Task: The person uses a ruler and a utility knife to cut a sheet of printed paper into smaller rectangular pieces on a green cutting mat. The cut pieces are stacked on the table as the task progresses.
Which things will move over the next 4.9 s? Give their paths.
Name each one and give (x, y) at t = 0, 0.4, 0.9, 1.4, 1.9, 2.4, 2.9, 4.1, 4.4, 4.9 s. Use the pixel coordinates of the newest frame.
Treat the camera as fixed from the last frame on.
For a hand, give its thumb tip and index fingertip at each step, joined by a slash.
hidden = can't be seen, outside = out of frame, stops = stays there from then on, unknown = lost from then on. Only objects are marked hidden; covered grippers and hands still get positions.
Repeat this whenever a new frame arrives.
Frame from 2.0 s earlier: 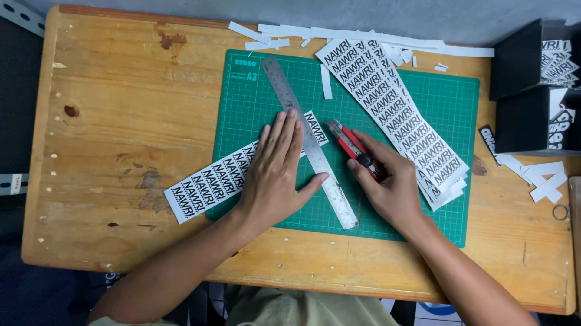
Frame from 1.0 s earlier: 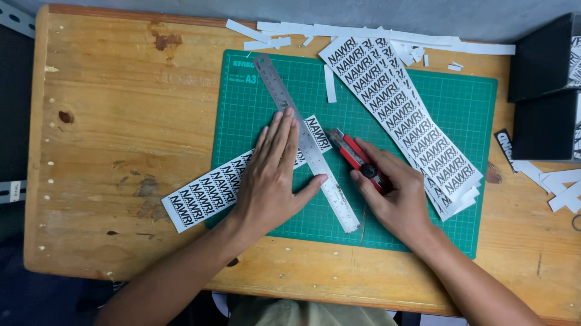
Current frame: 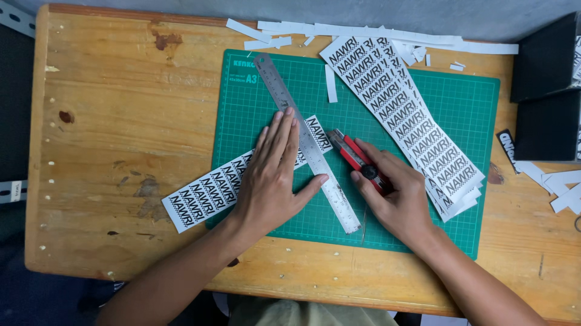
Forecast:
red utility knife: (358, 160) (358, 160) (358, 161) (359, 161) (359, 161) (359, 161) (359, 162) (327, 143) (355, 121) (329, 142)
left hand: (329, 176)/(298, 123) (329, 176)/(298, 123) (329, 177)/(299, 124) (330, 177)/(299, 124) (331, 177)/(298, 124) (332, 178)/(303, 129) (333, 178)/(308, 140) (329, 178)/(307, 147) stops
right hand: (356, 173)/(358, 143) (355, 172)/(358, 142) (355, 172)/(358, 141) (356, 172)/(358, 141) (355, 172)/(358, 142) (355, 173)/(357, 142) (354, 173)/(359, 142) (333, 161)/(326, 125) (348, 133)/(353, 99) (336, 160)/(329, 122)

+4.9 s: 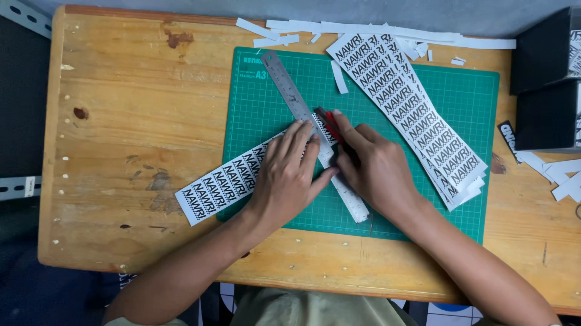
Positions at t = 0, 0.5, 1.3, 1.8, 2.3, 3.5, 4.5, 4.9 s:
red utility knife: (336, 134) (324, 134) (360, 178) (403, 169) (412, 171) outside (371, 148) (373, 152)
printed NAWRI paper strip: (247, 172) (245, 175) (242, 175) (251, 163) (251, 163) (251, 163) (254, 164) (260, 164)
small NAWRI label: (324, 128) (324, 128) (324, 128) (363, 136) (378, 134) outside hidden hidden
left hand: (338, 168)/(317, 137) (333, 172)/(317, 144) (338, 167)/(317, 140) (351, 177)/(360, 142) (368, 177)/(393, 147) (490, 105)/outside (317, 184)/(297, 133) (341, 183)/(328, 131)
right hand: (342, 152)/(336, 114) (341, 161)/(324, 117) (363, 197)/(354, 162) (402, 184)/(405, 151) (409, 185)/(413, 151) outside (367, 162)/(371, 127) (369, 165)/(372, 132)

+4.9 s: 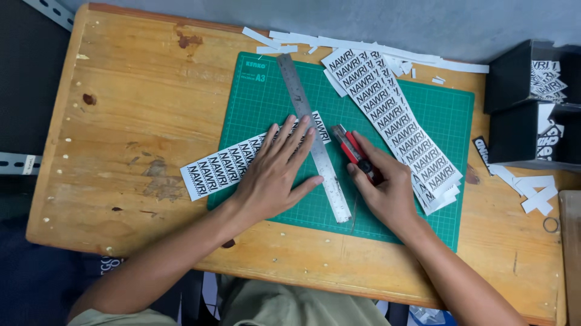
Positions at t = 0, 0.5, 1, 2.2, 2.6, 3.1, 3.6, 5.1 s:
left hand: (325, 180)/(315, 131) (332, 173)/(309, 132) stops

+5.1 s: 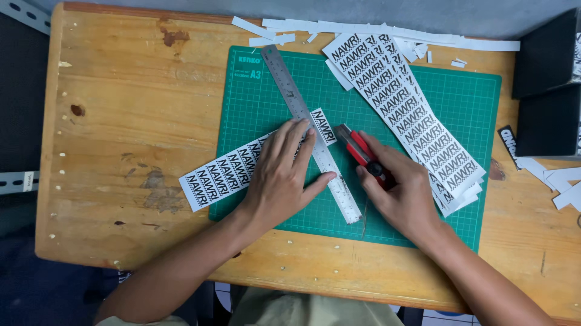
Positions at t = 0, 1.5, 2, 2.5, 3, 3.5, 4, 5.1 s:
red utility knife: (364, 156) (344, 175) (388, 161) (481, 149) outside outside outside (373, 166)
printed NAWRI paper strip: (251, 162) (245, 164) (246, 148) (246, 148) (246, 148) (246, 148) (246, 148) (250, 160)
small NAWRI label: (323, 127) (323, 127) (354, 150) (545, 120) outside outside hidden hidden
left hand: (337, 173)/(313, 134) (333, 173)/(313, 137) (327, 171)/(355, 138) (392, 148)/(468, 109) (516, 132)/outside (526, 120)/outside (488, 144)/(571, 85) (324, 194)/(313, 152)
right hand: (360, 169)/(363, 135) (357, 196)/(343, 153) (382, 173)/(383, 139) (462, 161)/(492, 117) (572, 142)/outside (568, 139)/outside (552, 147)/outside (373, 179)/(375, 146)

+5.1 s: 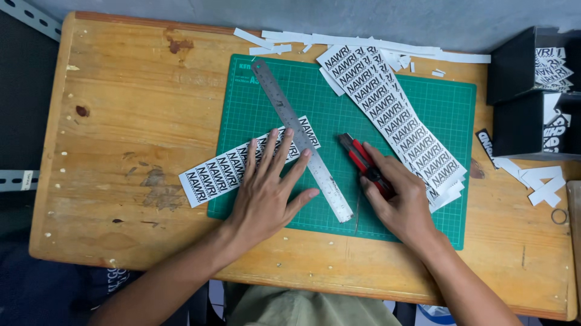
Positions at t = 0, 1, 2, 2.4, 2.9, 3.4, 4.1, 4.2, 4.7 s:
red utility knife: (365, 166) (346, 184) (359, 177) (364, 171) stops
left hand: (319, 191)/(309, 152) (307, 179)/(299, 148) (316, 177)/(297, 138) (320, 183)/(297, 139) (321, 183)/(298, 138) (321, 181)/(299, 137) (321, 181)/(299, 137) (321, 181)/(299, 138) (321, 182)/(301, 145)
right hand: (365, 178)/(366, 147) (356, 200)/(342, 171) (361, 191)/(355, 163) (366, 184)/(363, 154) stops

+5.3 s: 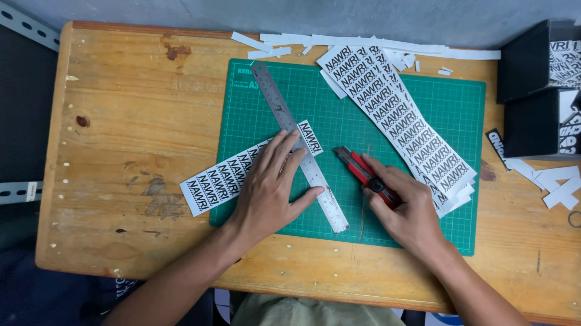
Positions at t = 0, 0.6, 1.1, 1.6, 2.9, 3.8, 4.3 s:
red utility knife: (366, 177) (365, 176) (364, 166) (314, 147) (376, 179) (416, 151) outside
printed NAWRI paper strip: (247, 170) (247, 170) (247, 171) (239, 175) (233, 177) (239, 171) (239, 171)
small NAWRI label: (310, 138) (310, 138) (310, 138) (310, 138) (310, 138) (374, 116) outside
left hand: (323, 187)/(304, 150) (313, 179)/(306, 156) (314, 167)/(301, 149) (311, 168)/(302, 151) (310, 167)/(305, 143) (331, 161)/(389, 116) (504, 130)/outside
right hand: (367, 190)/(365, 161) (366, 189)/(362, 157) (361, 184)/(362, 149) (320, 164)/(311, 127) (377, 197)/(371, 160) (403, 163)/(408, 122) (579, 137)/outside

